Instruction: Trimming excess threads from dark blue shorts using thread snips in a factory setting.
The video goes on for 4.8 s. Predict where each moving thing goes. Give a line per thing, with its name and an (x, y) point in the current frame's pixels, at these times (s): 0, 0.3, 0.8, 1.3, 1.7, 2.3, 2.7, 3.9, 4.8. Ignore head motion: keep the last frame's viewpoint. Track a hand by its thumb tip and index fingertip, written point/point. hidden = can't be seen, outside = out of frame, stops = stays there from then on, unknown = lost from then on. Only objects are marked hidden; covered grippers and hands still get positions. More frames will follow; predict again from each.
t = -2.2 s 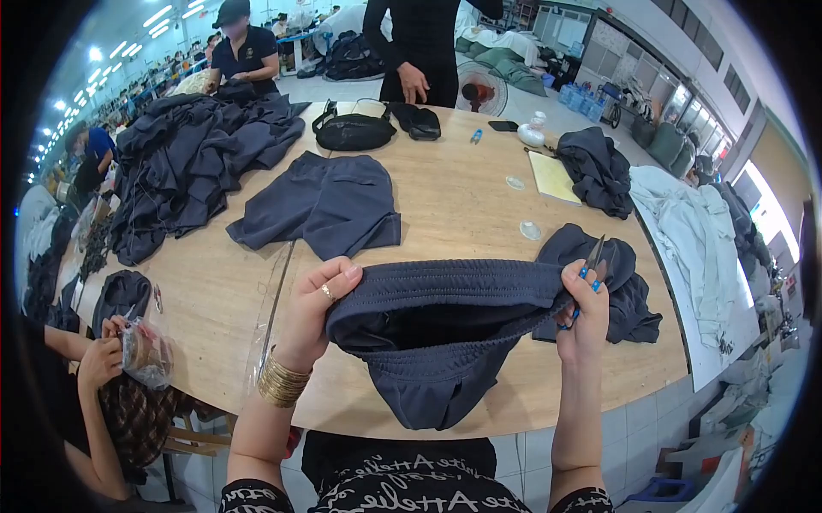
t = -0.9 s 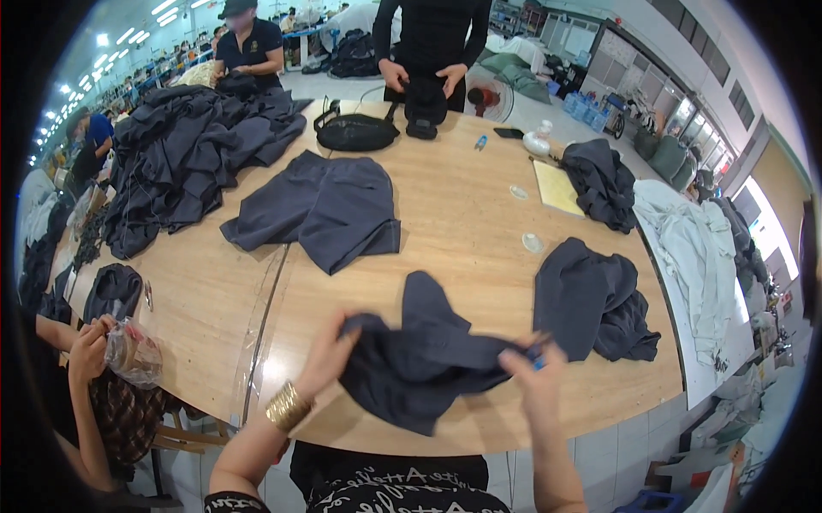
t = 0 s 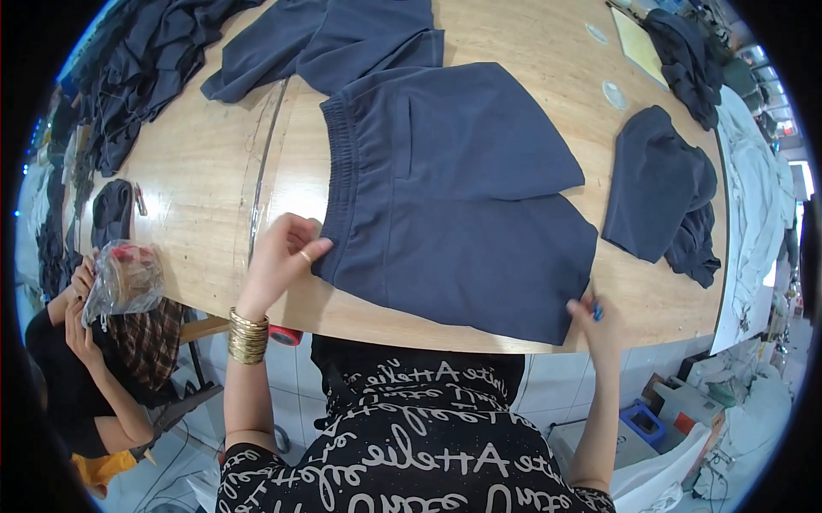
dark blue shorts: (452, 203) (456, 205) (460, 205) (460, 186) (463, 184) (464, 185) (455, 217) (457, 211) (464, 223)
blue-handled thread snips: (596, 308) (599, 315) (597, 315) (621, 189) (620, 209) (628, 215) (628, 285) (483, 205) (502, 254)
left hand: (319, 240)/(311, 230) (325, 253)/(314, 252) (351, 298)/(315, 293) (343, 165)/(336, 155) (339, 170)/(332, 172) (324, 178)/(329, 180) (307, 243)/(303, 233) (427, 231)/(426, 200) (439, 256)/(443, 233)
right hand: (575, 304)/(584, 306) (581, 316)/(593, 323) (579, 317)/(588, 318) (600, 181)/(605, 190) (600, 201)/(604, 195) (605, 214)/(606, 218) (607, 297)/(610, 291) (447, 219)/(451, 223) (482, 264)/(500, 243)

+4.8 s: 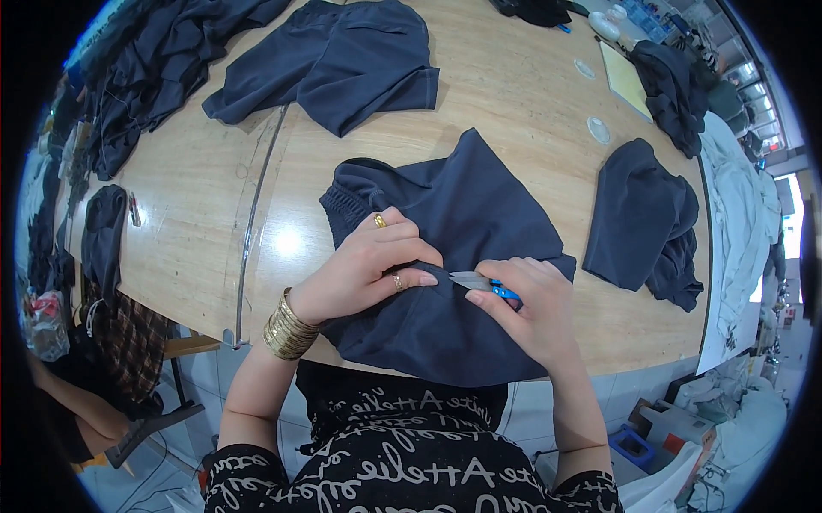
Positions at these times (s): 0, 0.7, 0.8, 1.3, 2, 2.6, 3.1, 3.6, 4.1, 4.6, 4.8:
dark blue shorts: (452, 256) (452, 256) (452, 256) (451, 255) (433, 271) (434, 263) (404, 214) (410, 217) (402, 253) (400, 252) (427, 250)
blue-handled thread snips: (488, 286) (484, 284) (482, 283) (487, 285) (513, 259) (569, 168) (624, 260) (539, 286) (545, 313) (561, 278) (502, 286)
left hand: (429, 287)/(433, 266) (427, 287)/(430, 268) (427, 287)/(430, 268) (422, 288)/(427, 267) (341, 237)/(337, 210) (308, 203)/(322, 186) (284, 254)/(290, 228) (276, 240)/(286, 224) (248, 269)/(263, 243) (287, 262)/(285, 235) (434, 301)/(437, 264)
right hand: (469, 296)/(486, 276) (463, 292)/(480, 275) (463, 288)/(481, 273) (464, 293)/(482, 275) (497, 250)/(503, 238) (539, 166)/(550, 164) (605, 255)/(606, 254) (523, 284)/(530, 289) (528, 323)/(529, 324) (541, 276)/(539, 281) (473, 278)/(475, 260)

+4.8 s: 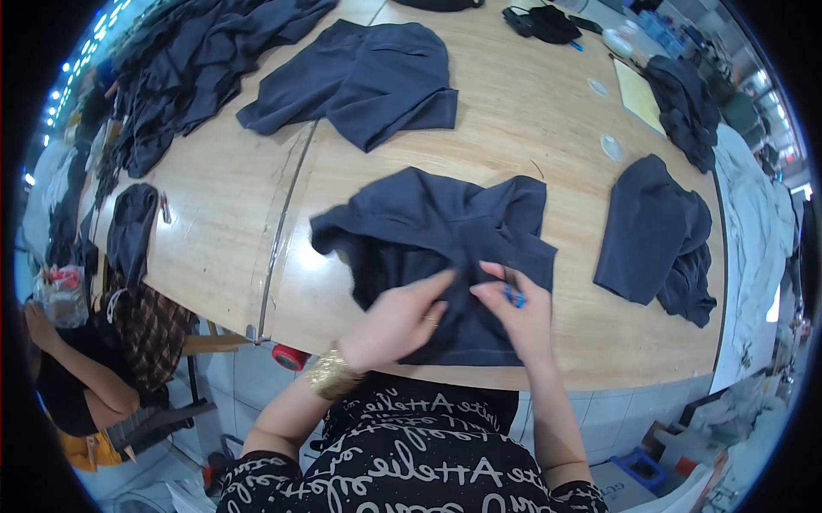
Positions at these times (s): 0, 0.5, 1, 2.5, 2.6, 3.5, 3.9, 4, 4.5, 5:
dark blue shorts: (443, 259) (455, 269) (447, 268) (465, 262) (463, 261) (463, 265) (461, 264) (459, 260) (425, 223) (469, 242)
blue-handled thread snips: (512, 294) (486, 275) (434, 247) (488, 267) (495, 266) (504, 257) (656, 245) (609, 260) (470, 287) (444, 333)
left hand: (447, 306)/(451, 271) (359, 245)/(352, 232) (353, 264)/(337, 240) (415, 255)/(409, 211) (406, 251)/(403, 209) (408, 266)/(397, 207) (378, 271)/(373, 242) (385, 286)/(393, 267) (351, 212)/(379, 194) (402, 230)/(439, 225)
right hand: (484, 285)/(487, 269) (470, 275)/(471, 257) (431, 261)/(434, 231) (451, 264)/(466, 271) (459, 261)/(477, 274) (470, 251)/(478, 248) (648, 230)/(650, 223) (588, 245)/(591, 230) (466, 276)/(459, 258) (453, 315)/(446, 301)

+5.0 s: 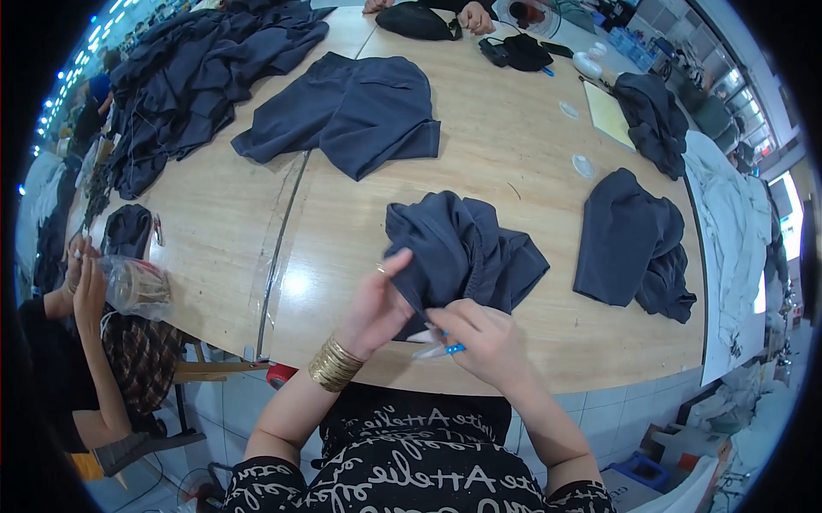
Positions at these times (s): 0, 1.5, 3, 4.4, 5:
dark blue shorts: (460, 260) (447, 288) (517, 237) (645, 254) (645, 254)
dark blue shorts: (347, 110) (347, 110) (347, 110) (347, 110) (408, 150)
blue-handled thread snips: (441, 345) (496, 323) (703, 218) (654, 361) (539, 297)
left hand: (399, 251)/(431, 247) (391, 322)/(403, 296) (490, 99)/(506, 130) (504, 265)/(518, 254) (428, 197)/(427, 184)
right hand: (447, 328)/(441, 315) (481, 324)/(486, 302) (672, 207)/(669, 197) (647, 353)/(650, 350) (530, 300)/(536, 282)

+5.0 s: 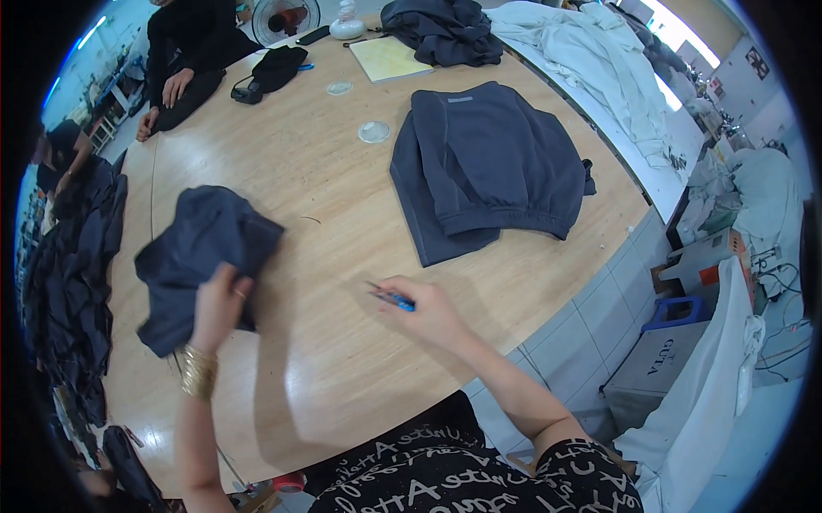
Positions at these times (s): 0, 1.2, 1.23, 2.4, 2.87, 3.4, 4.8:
dark blue shorts: (205, 263) (333, 331) (335, 332) (307, 479) (184, 291) (234, 289) (241, 293)
blue-handled thread snips: (393, 299) (257, 382) (256, 393) (294, 414) (326, 229) (361, 290) (339, 340)
left hand: (245, 288)/(238, 277) (255, 441)/(252, 426) (247, 449)/(243, 435) unknown
right hand: (384, 309)/(380, 288) (257, 400)/(260, 388) (259, 406)/(265, 392) (326, 451)/(303, 441) (282, 248)/(281, 235) (343, 297)/(345, 281) (345, 325)/(321, 325)

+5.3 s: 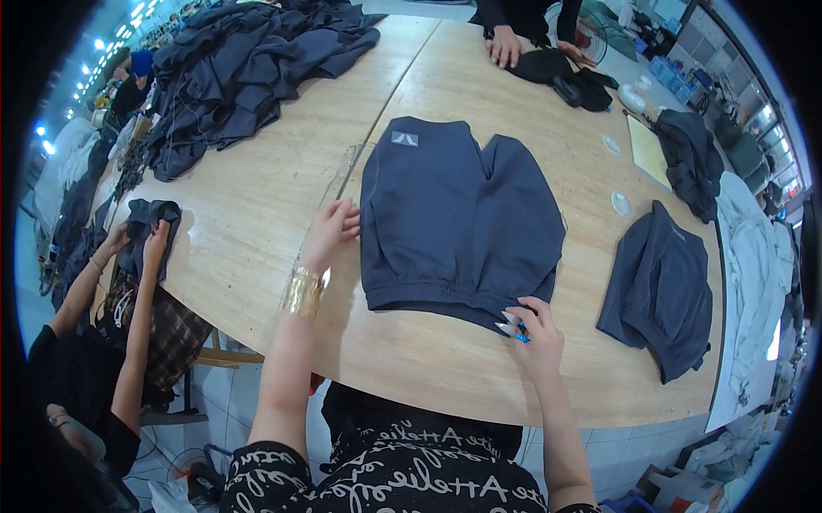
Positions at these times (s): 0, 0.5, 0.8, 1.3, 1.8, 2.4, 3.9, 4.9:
dark blue shorts: (460, 224) (471, 287) (491, 357) (541, 309) (553, 323) (537, 316) (511, 353) (487, 327)
blue-handled thread snips: (514, 330) (592, 304) (561, 279) (689, 255) (705, 272) (694, 283) (588, 342) (529, 330)
left hand: (350, 203)/(352, 200) (445, 215)/(457, 185) (508, 316)/(516, 288) (478, 236)/(473, 242) (492, 243)/(487, 248) (506, 272)/(505, 260) (495, 352)/(488, 338) (468, 292)/(472, 303)
right hand: (519, 328)/(513, 313) (550, 299)/(554, 268) (548, 307)/(549, 278) (665, 258)/(667, 269) (680, 274)/(682, 286) (659, 277)/(672, 278) (566, 347)/(590, 332) (508, 317)/(512, 302)

